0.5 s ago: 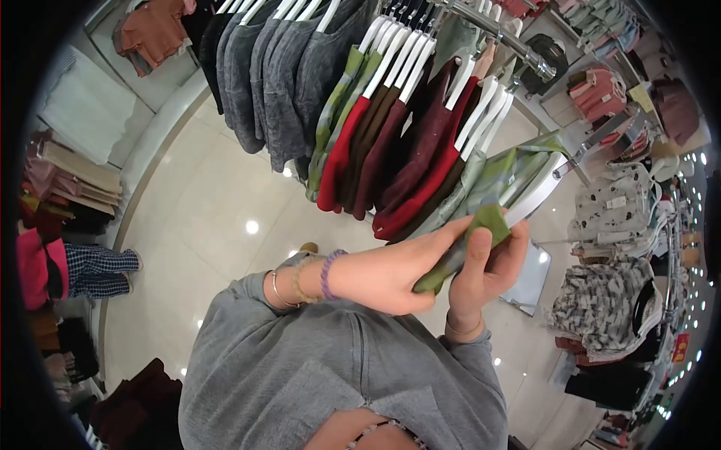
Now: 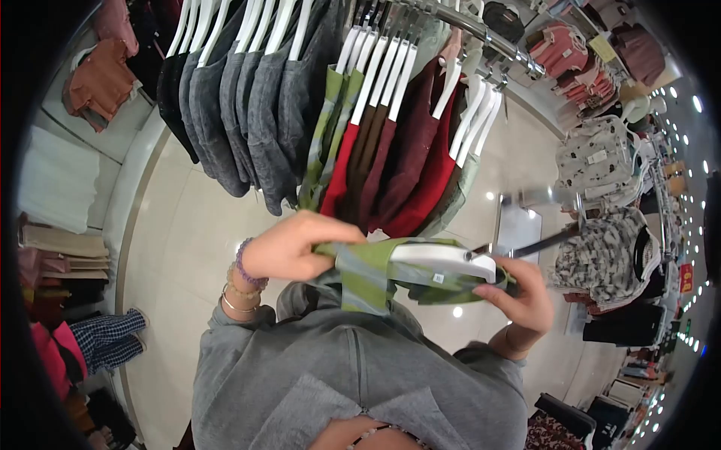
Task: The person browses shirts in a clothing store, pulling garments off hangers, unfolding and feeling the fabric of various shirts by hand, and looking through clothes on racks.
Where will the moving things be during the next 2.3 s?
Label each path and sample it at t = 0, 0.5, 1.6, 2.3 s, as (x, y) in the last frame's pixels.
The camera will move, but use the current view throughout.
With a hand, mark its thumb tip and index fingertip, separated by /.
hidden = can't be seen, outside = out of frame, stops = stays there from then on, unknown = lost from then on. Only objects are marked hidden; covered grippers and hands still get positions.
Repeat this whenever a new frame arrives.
green plaid shirt on white hanger: (406, 273) (418, 251) (318, 242) (221, 254)
left hand: (334, 259)/(368, 243) (374, 124)/(342, 85) (261, 230)/(269, 225) (194, 313)/(195, 256)
right hand: (481, 294)/(490, 265) (510, 321)/(507, 270) (367, 246)/(356, 230) (283, 151)/(288, 130)

